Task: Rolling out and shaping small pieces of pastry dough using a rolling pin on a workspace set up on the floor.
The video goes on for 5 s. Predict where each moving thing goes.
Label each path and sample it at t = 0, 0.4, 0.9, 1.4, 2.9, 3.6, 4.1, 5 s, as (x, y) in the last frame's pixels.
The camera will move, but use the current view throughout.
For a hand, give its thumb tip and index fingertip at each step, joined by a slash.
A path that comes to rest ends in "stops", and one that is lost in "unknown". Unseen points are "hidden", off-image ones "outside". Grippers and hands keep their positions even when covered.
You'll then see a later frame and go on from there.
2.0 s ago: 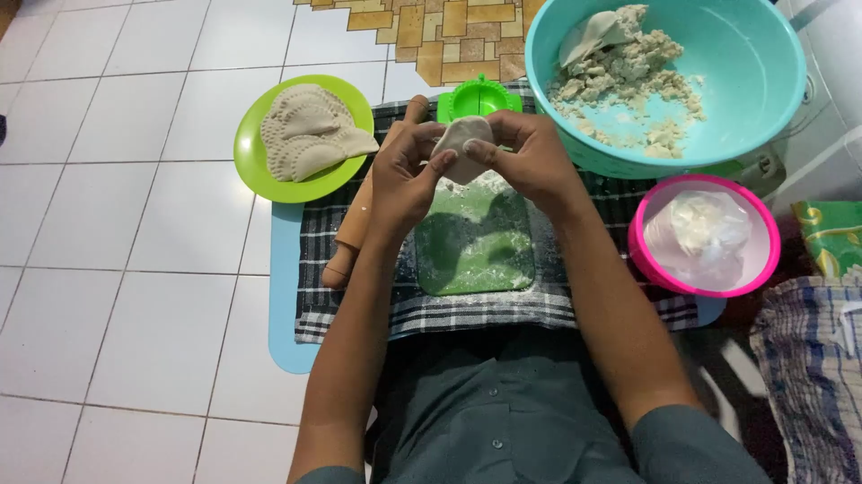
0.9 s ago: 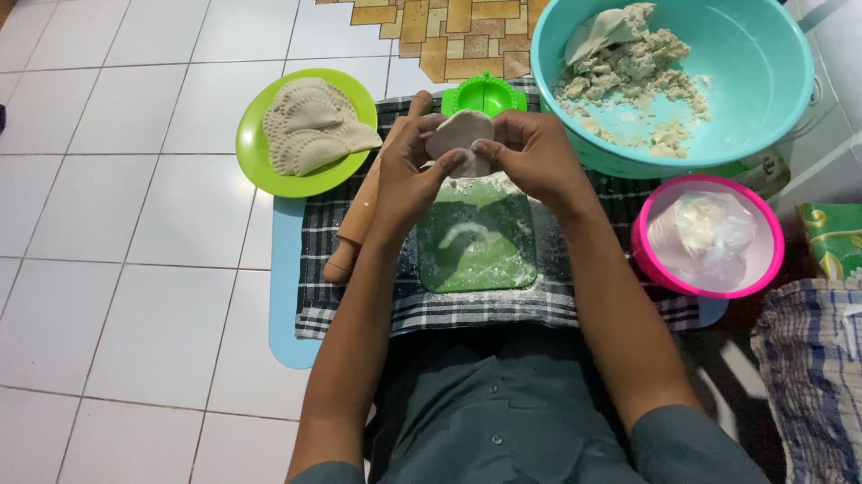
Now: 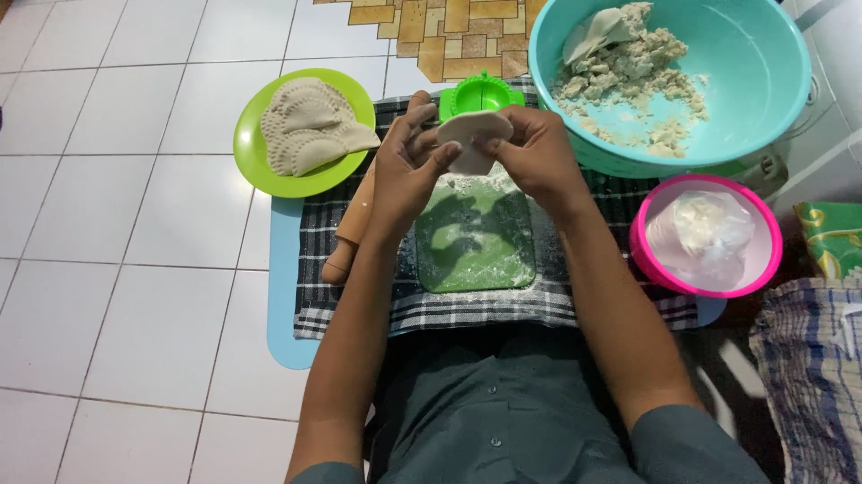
small piece of pastry dough: (473, 140) (473, 142) (466, 145) (463, 147) (461, 157) (455, 154) (465, 150) (454, 139)
left hand: (459, 145)/(433, 104) (459, 152)/(451, 133) (455, 152)/(449, 162) (453, 140)/(453, 141) (450, 136)/(457, 132) (442, 130)/(449, 124) (457, 144)/(447, 122) (442, 123)/(447, 120)
right hand: (476, 138)/(476, 132) (472, 139)/(477, 132) (466, 134)/(469, 124) (461, 142)/(465, 135) (469, 140)/(466, 136) (462, 148)/(462, 135) (473, 130)/(474, 130) (476, 122)/(486, 109)

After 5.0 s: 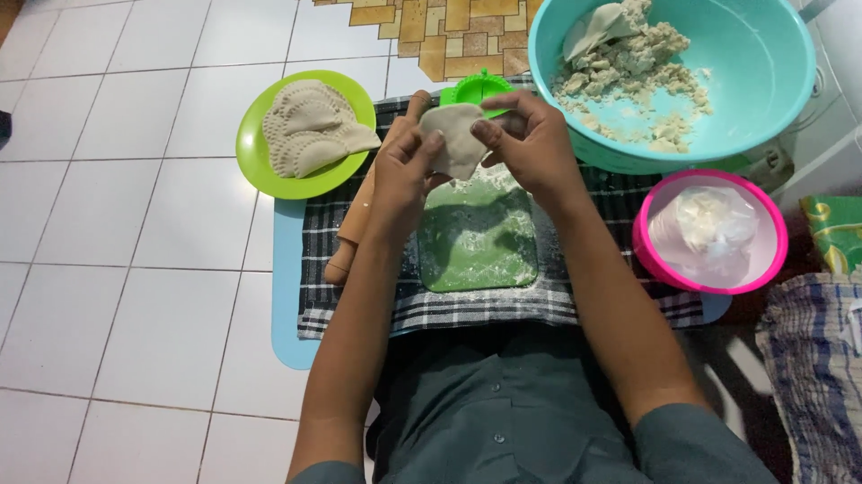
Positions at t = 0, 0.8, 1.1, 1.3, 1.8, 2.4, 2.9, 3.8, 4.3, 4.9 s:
left hand: (440, 123)/(445, 119) (451, 143)/(448, 144) (465, 160)/(455, 143) (461, 161)/(451, 144) (459, 158)/(452, 139) (460, 158)/(452, 139) (463, 152)/(451, 124) (452, 148)/(449, 135) (445, 142)/(443, 132) (455, 151)/(434, 115)
right hand: (474, 121)/(484, 107) (471, 129)/(472, 131) (473, 128)/(471, 131) (470, 130)/(469, 134) (471, 126)/(468, 126) (470, 132)/(469, 134) (473, 131)/(468, 127) (472, 134)/(473, 122) (459, 140)/(461, 123) (456, 145)/(464, 112)

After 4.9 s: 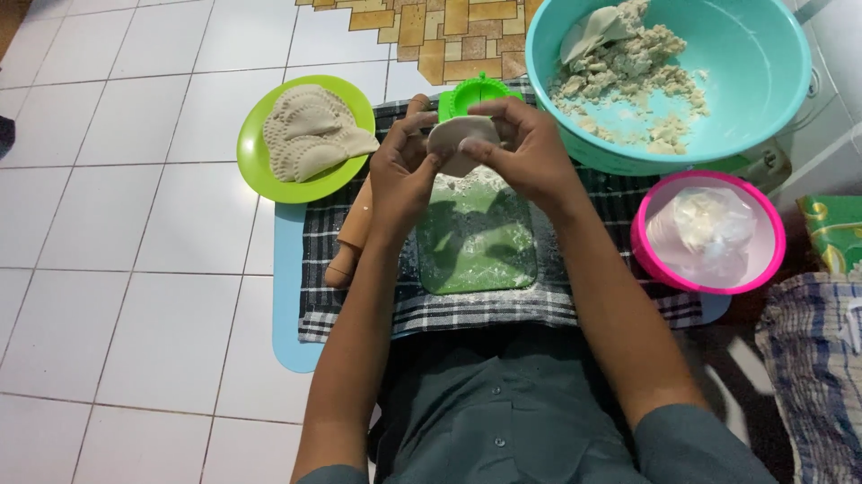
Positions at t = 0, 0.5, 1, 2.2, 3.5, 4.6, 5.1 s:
small piece of pastry dough: (462, 142) (467, 144) (464, 163) (462, 159) (458, 139) (454, 162) (447, 161)
left hand: (455, 151)/(434, 116) (454, 144)/(455, 130) (452, 150)/(448, 125) (451, 148)/(450, 142) (448, 147)/(433, 124) (435, 129)/(440, 113) (428, 124)/(449, 128)
right hand: (456, 145)/(464, 112) (465, 146)/(469, 124) (472, 163)/(471, 158) (469, 136)/(466, 136) (468, 139)/(471, 123) (466, 164)/(449, 154) (461, 176)/(451, 169)

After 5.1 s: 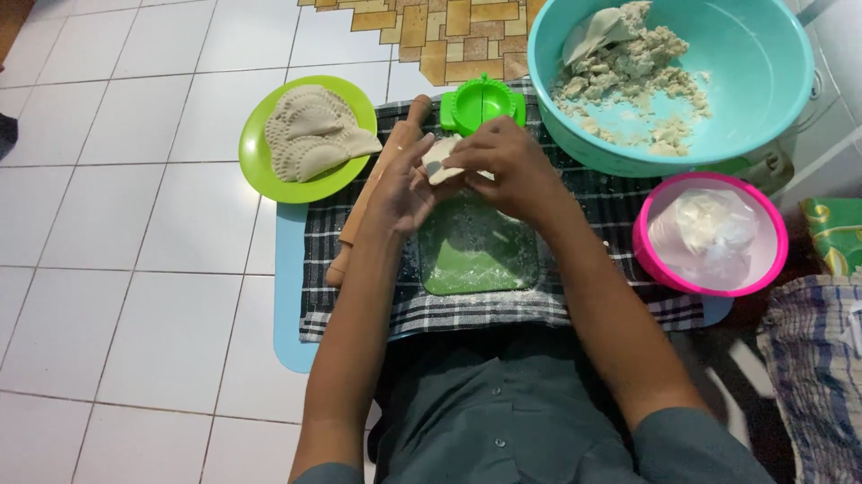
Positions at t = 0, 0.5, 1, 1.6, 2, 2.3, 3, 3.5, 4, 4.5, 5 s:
small piece of pastry dough: (446, 159) (443, 151) (452, 152) (452, 153) (435, 150) (450, 150) (458, 156) (456, 144) (455, 143) (458, 143) (462, 146)
left hand: (427, 121)/(447, 125) (421, 124)/(447, 127) (426, 139)/(432, 115) (426, 139)/(432, 117) (394, 129)/(421, 117) (416, 118)/(449, 120) (431, 123)/(460, 125) (436, 139)/(438, 120) (452, 150)/(433, 113) (452, 144)/(449, 134) (451, 141)/(452, 136)
right hand: (460, 174)/(450, 167) (448, 166)/(458, 160) (459, 152)/(464, 142) (477, 124)/(467, 123) (458, 171)/(435, 134) (462, 142)/(469, 154) (468, 135)/(478, 154) (464, 132)/(474, 122) (468, 134)/(476, 134) (474, 135)/(473, 134) (471, 134)/(467, 141)

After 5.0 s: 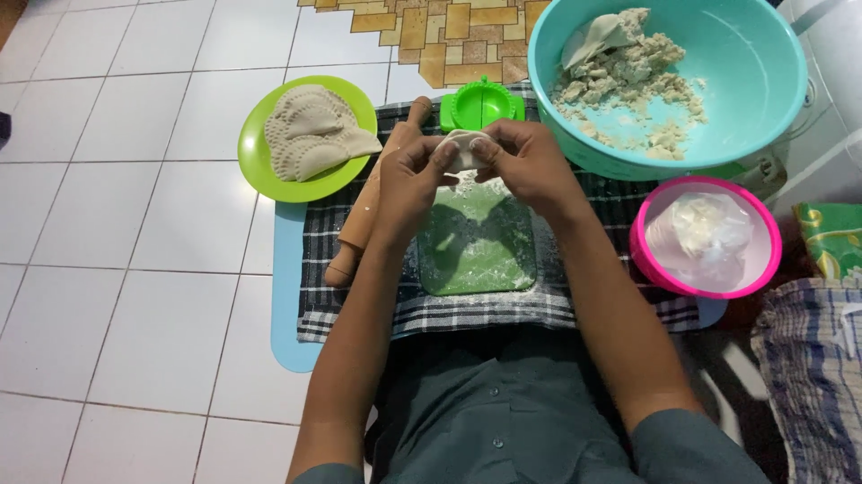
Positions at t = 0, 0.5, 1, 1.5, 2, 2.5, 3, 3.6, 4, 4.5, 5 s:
small piece of pastry dough: (465, 149) (462, 139) (464, 151) (467, 138) (449, 133) (444, 152) (447, 149) (456, 145) (463, 147) (464, 156) (458, 142)
left hand: (454, 143)/(454, 139) (442, 141)/(448, 124) (455, 161)/(443, 106) (448, 149)/(451, 129) (425, 124)/(443, 118) (426, 142)/(430, 137) (429, 130)/(442, 132) (452, 148)/(459, 138) (449, 143)/(449, 129) (454, 147)/(455, 152) (461, 151)/(455, 162)
right hand: (474, 137)/(470, 144) (485, 128)/(475, 130) (481, 149)/(461, 130) (482, 135)/(473, 116) (461, 145)/(478, 117) (454, 175)/(453, 161) (453, 169)/(453, 160) (462, 143)/(474, 113) (461, 155)/(464, 142) (470, 139)/(469, 158) (466, 136)/(467, 141)

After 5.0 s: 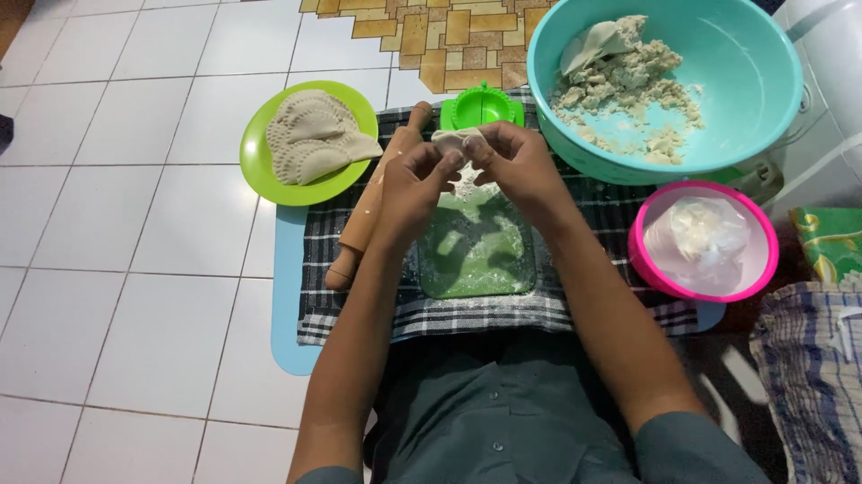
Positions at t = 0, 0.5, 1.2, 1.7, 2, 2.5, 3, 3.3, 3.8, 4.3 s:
left hand: (461, 153)/(454, 163) (466, 158)/(459, 168) (452, 144)/(451, 144) (447, 145)/(451, 135) (452, 146)/(455, 146) (451, 149)/(454, 144) (449, 153)/(450, 149) (441, 140)/(450, 134) (467, 157)/(464, 153) (469, 159)/(467, 158)
right hand: (465, 138)/(467, 143) (468, 135)/(461, 134) (466, 140)/(466, 150) (458, 152)/(467, 154) (460, 157)/(462, 153) (463, 155)/(462, 154) (462, 157)/(465, 144) (472, 152)/(472, 160) (481, 131)/(476, 127) (476, 143)/(471, 146)

